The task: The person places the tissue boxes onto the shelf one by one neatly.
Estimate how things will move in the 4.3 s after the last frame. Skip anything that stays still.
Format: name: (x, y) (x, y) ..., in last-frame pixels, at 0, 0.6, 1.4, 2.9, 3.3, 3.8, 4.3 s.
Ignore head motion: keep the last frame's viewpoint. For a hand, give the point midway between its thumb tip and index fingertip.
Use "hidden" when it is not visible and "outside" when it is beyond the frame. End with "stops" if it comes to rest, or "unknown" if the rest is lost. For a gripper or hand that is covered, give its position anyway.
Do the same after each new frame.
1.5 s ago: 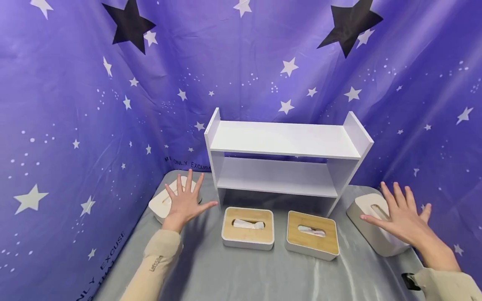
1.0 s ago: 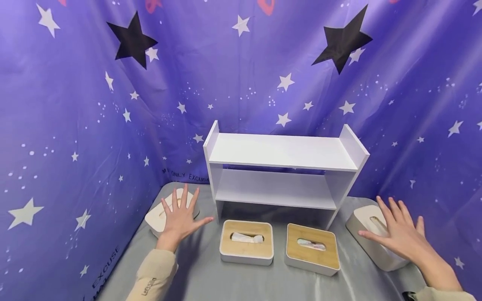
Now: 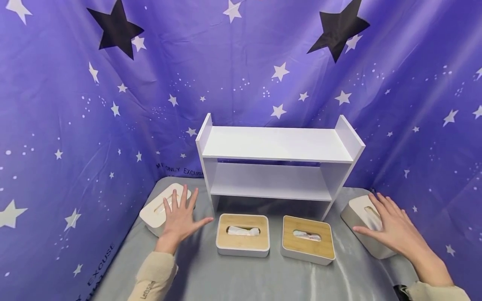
left hand: (206, 206) (211, 208) (215, 213) (224, 229) (225, 232) stops
right hand: (367, 210) (363, 217) (348, 226) (316, 233) (308, 236) (301, 236) (294, 236)

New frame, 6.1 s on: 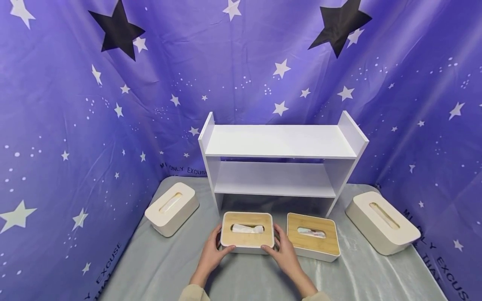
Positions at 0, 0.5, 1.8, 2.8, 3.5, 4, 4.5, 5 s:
white tissue box with bamboo lid: (248, 232) (248, 232) (249, 220) (252, 203) (249, 195) (248, 193) (248, 191) (246, 187)
left hand: (231, 236) (231, 237) (229, 224) (230, 208) (229, 199) (228, 197) (228, 194) (226, 192)
right hand: (271, 236) (273, 239) (278, 229) (284, 213) (281, 201) (279, 199) (278, 195) (276, 193)

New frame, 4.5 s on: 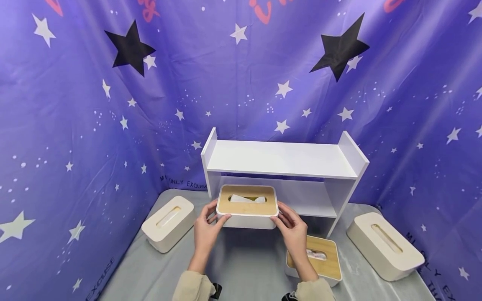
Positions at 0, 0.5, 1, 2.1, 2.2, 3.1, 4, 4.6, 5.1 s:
white tissue box with bamboo lid: (248, 206) (246, 202) (246, 200) (246, 198) (246, 197) (244, 192) stops
left hand: (228, 209) (226, 206) (226, 204) (222, 206) (223, 206) (221, 208) (224, 208) (229, 214) (242, 225)
right hand: (279, 211) (277, 208) (276, 206) (277, 208) (277, 209) (272, 208) (267, 207) (274, 216) (285, 223)

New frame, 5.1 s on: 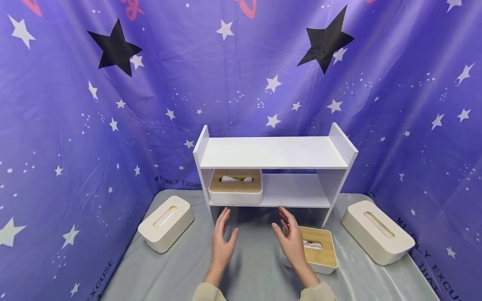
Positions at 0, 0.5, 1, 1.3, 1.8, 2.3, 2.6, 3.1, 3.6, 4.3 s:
left hand: (237, 221) (252, 227) (270, 234) (280, 237) (287, 244) (290, 249) (292, 252) (292, 253) (290, 252) (285, 248)
right hand: (280, 217) (290, 222) (308, 228) (325, 230) (338, 239) (339, 244) (337, 249) (334, 253) stops

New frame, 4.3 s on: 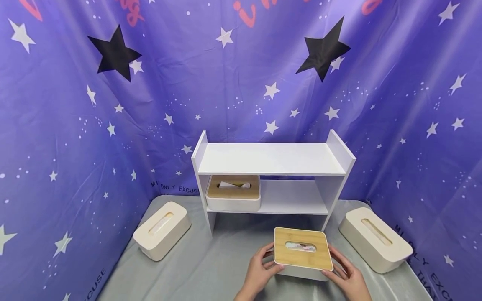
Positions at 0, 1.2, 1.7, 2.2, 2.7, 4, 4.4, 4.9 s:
white tissue box with darker bamboo lid: (301, 252) (299, 237) (298, 223) (297, 215) (295, 210) (293, 199) (293, 196) (293, 194)
left hand: (284, 255) (277, 240) (277, 226) (277, 218) (276, 215) (277, 214) stops
right hand: (330, 259) (332, 246) (332, 232) (329, 223) (326, 220) (323, 211) (321, 210) (320, 208)

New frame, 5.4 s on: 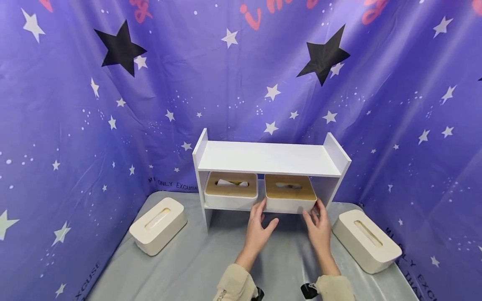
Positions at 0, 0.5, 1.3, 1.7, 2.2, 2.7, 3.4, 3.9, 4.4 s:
left hand: (276, 209) (277, 212) (282, 219) (284, 224) (285, 231) (285, 237) (286, 241) stops
right hand: (316, 205) (316, 208) (317, 217) (324, 223) (351, 239) (386, 256) (399, 263) stops

